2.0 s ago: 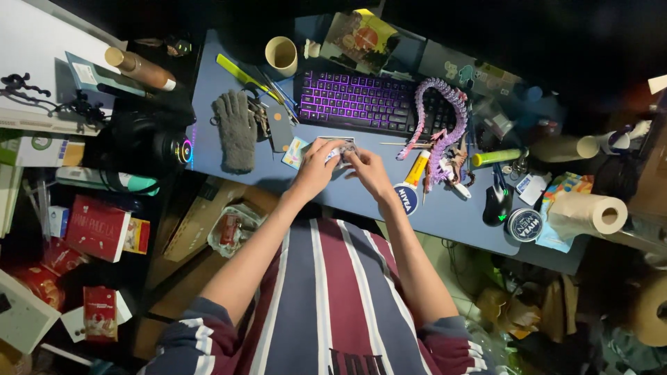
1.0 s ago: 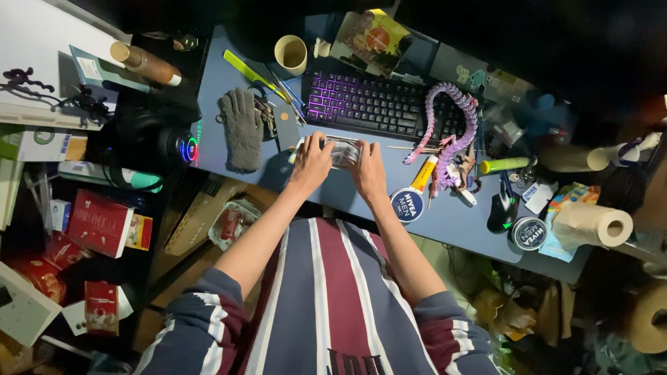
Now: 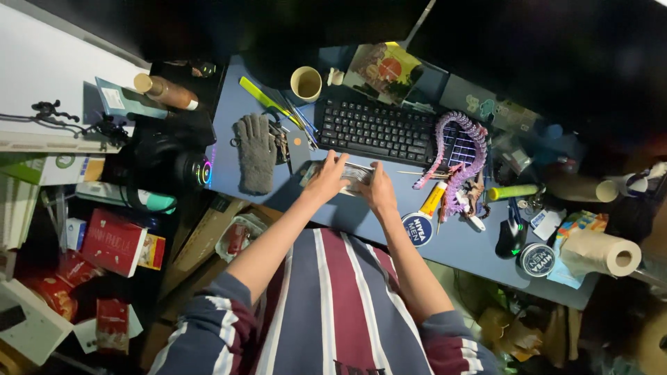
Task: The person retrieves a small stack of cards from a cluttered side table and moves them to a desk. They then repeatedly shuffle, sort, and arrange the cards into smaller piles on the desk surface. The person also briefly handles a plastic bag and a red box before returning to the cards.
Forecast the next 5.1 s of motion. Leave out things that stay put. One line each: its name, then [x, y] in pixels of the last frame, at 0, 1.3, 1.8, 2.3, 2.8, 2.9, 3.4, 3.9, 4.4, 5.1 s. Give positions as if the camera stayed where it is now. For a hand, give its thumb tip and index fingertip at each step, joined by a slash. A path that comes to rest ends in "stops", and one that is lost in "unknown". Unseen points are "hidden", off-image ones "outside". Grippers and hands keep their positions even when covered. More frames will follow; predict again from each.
small white open box: [355, 178] [379, 194] stops
black backlit keyboard: [396, 133] [397, 135] [399, 148] stops
purple articulated dragon toy: [476, 151] [472, 152] [489, 163] [500, 171] stops
blue and white card strip: hidden [427, 112] [427, 112] [427, 112] [420, 108] [417, 97] [404, 143] [390, 176] [378, 194] [347, 179]
blue and white card strip: hidden hidden hidden hidden hidden hidden [394, 126] [377, 161] [365, 177] [327, 172]
left hand: [349, 184]/[348, 159] [395, 125]/[392, 107] [386, 134]/[392, 124] [421, 119]/[426, 100] [415, 106]/[409, 98] [409, 98]/[403, 92] [404, 139]/[392, 128] [382, 169]/[391, 148] [368, 186]/[370, 160] [327, 177]/[324, 157]
right hand: [361, 184]/[372, 166] [464, 175]/[478, 172] [492, 181]/[505, 184] [508, 196]/[517, 200] [487, 191]/[491, 187] [480, 185]/[484, 180] [421, 158]/[421, 148] [397, 181]/[396, 170] [388, 193]/[385, 185] [413, 200]/[414, 195]

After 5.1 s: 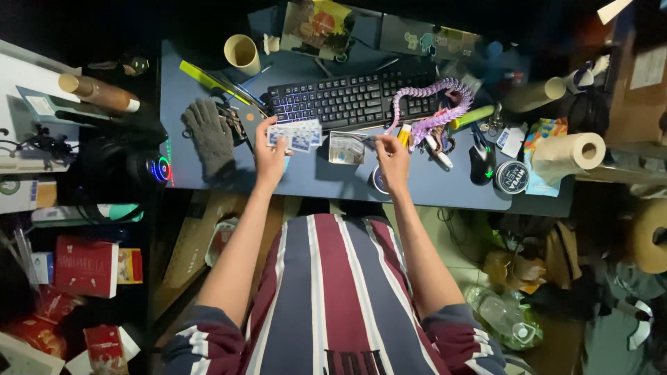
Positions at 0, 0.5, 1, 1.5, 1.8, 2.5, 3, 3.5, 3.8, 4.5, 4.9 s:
blue and white card strip: [304, 133] [302, 145] [326, 142] [334, 134] [342, 136] [392, 145] [391, 139] [387, 138] [386, 137] [381, 144] [356, 147]
blue and white card strip: [285, 134] [283, 146] [303, 141] [292, 143] [272, 150] stops
small blue and white square card: [300, 145] [300, 152] [320, 151] [308, 150] [312, 145] [312, 140] hidden hidden hidden hidden hidden
left hand: [283, 137]/[274, 117] [280, 148]/[274, 136] [301, 145]/[298, 129] [288, 143]/[284, 128] [263, 151]/[264, 136] [308, 144]/[303, 141] [340, 152]/[335, 150] [336, 147]/[339, 141] [343, 156]/[347, 137] [362, 151]/[360, 124] [346, 148]/[346, 143]
right hand: [376, 141]/[376, 137] [355, 155]/[357, 152] [334, 145]/[336, 128] [338, 139]/[339, 138] [344, 142]/[345, 138] [400, 151]/[399, 153] [399, 148]/[398, 149] [396, 144]/[394, 145] [394, 144]/[393, 143] [388, 147]/[389, 151] [364, 156]/[361, 146]

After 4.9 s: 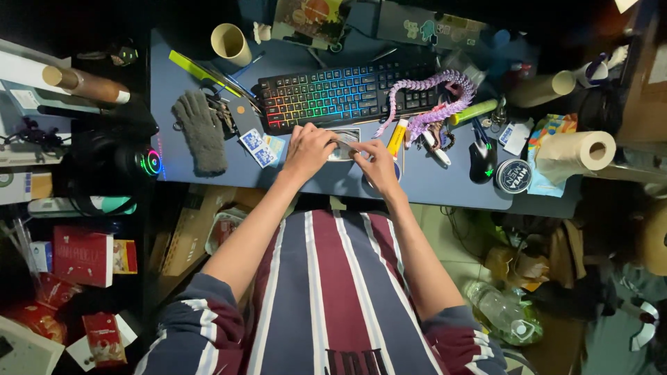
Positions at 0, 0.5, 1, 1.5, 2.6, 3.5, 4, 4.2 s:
blue and white card strip: [258, 148] [258, 148] [258, 148] [258, 148] [262, 154] [338, 135] [341, 144] hidden
left hand: [336, 146]/[336, 141] [341, 148]/[336, 145] [334, 155]/[337, 143] [325, 146]/[331, 127] [256, 152]/[249, 141] [322, 138]/[323, 129] [325, 150]/[323, 139] [330, 152]/[335, 124]
right hand: [354, 155]/[351, 145] [355, 160]/[357, 153] [347, 160]/[358, 135] [346, 158]/[353, 134] [314, 145]/[320, 125] [353, 147]/[355, 143] [351, 155]/[354, 152] [350, 152]/[359, 142]

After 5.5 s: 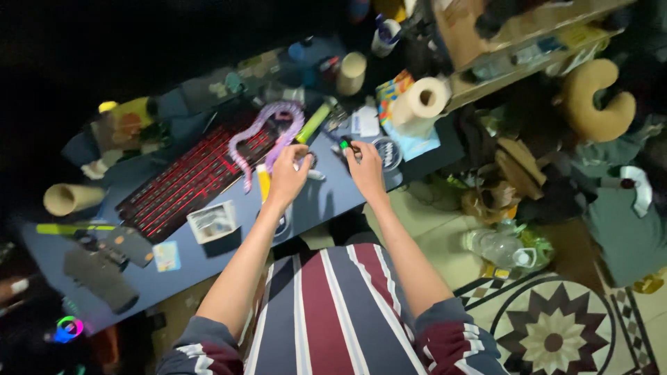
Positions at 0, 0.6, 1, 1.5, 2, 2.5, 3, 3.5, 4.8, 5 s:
blue and white card strip: [365, 122] [367, 117] [369, 110] [347, 122] [267, 160] [207, 209] [194, 223] [209, 213] [199, 222] hidden
blue and white card strip: hidden hidden hidden [335, 117] [255, 160] [198, 217] [164, 243] [173, 251] [168, 256] [168, 256]
left hand: [310, 156]/[307, 148] [363, 123]/[352, 118] [370, 116]/[368, 129] [344, 129]/[339, 130] [260, 173]/[259, 168] [195, 227]/[175, 221] [160, 257]/[151, 256] [168, 271]/[160, 262] [153, 253]/[152, 250] [178, 239]/[177, 238]
right hand: [347, 150]/[351, 144] [375, 127]/[376, 117] [378, 123]/[375, 116] [359, 143]/[354, 125] [282, 164]/[281, 162] [208, 211]/[211, 211] [194, 217]/[197, 214] [210, 217]/[211, 202] [215, 236]/[201, 222] [219, 228]/[210, 214]

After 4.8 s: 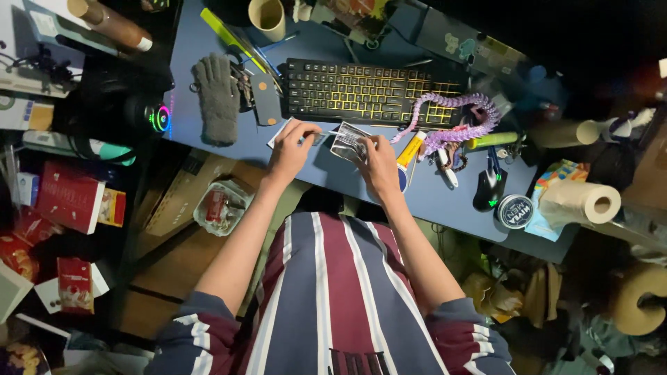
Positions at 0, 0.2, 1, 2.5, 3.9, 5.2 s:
blue and white card strip: [281, 135] [281, 135] [281, 135] [281, 135] [358, 145] hidden
left hand: [313, 134]/[320, 132] [341, 140]/[346, 140] [345, 145]/[349, 146] [348, 149]/[349, 121] [347, 145]/[353, 134] [348, 142]/[347, 142]
right hand: [355, 160]/[360, 141] [365, 158]/[371, 141] [370, 157]/[369, 144] [358, 158]/[369, 134] [365, 156]/[369, 148] [366, 158]/[384, 135]

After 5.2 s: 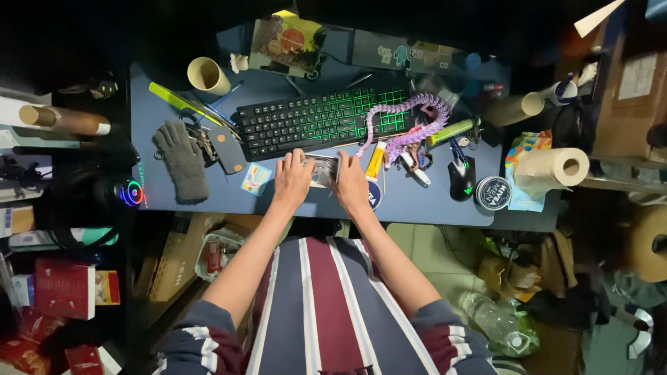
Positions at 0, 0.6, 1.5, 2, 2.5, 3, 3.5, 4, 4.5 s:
small white open box: [323, 171] [323, 172] [289, 256] [252, 339] outside outside outside stops
left hand: [309, 168]/[308, 168] [317, 177]/[308, 152] [286, 266]/[267, 271] [247, 354]/[242, 357] outside outside outside outside outside
right hand: [331, 178]/[340, 153] [327, 184]/[341, 156] [298, 246]/[294, 231] [259, 320]/[248, 311] outside outside outside outside outside/[102, 372]

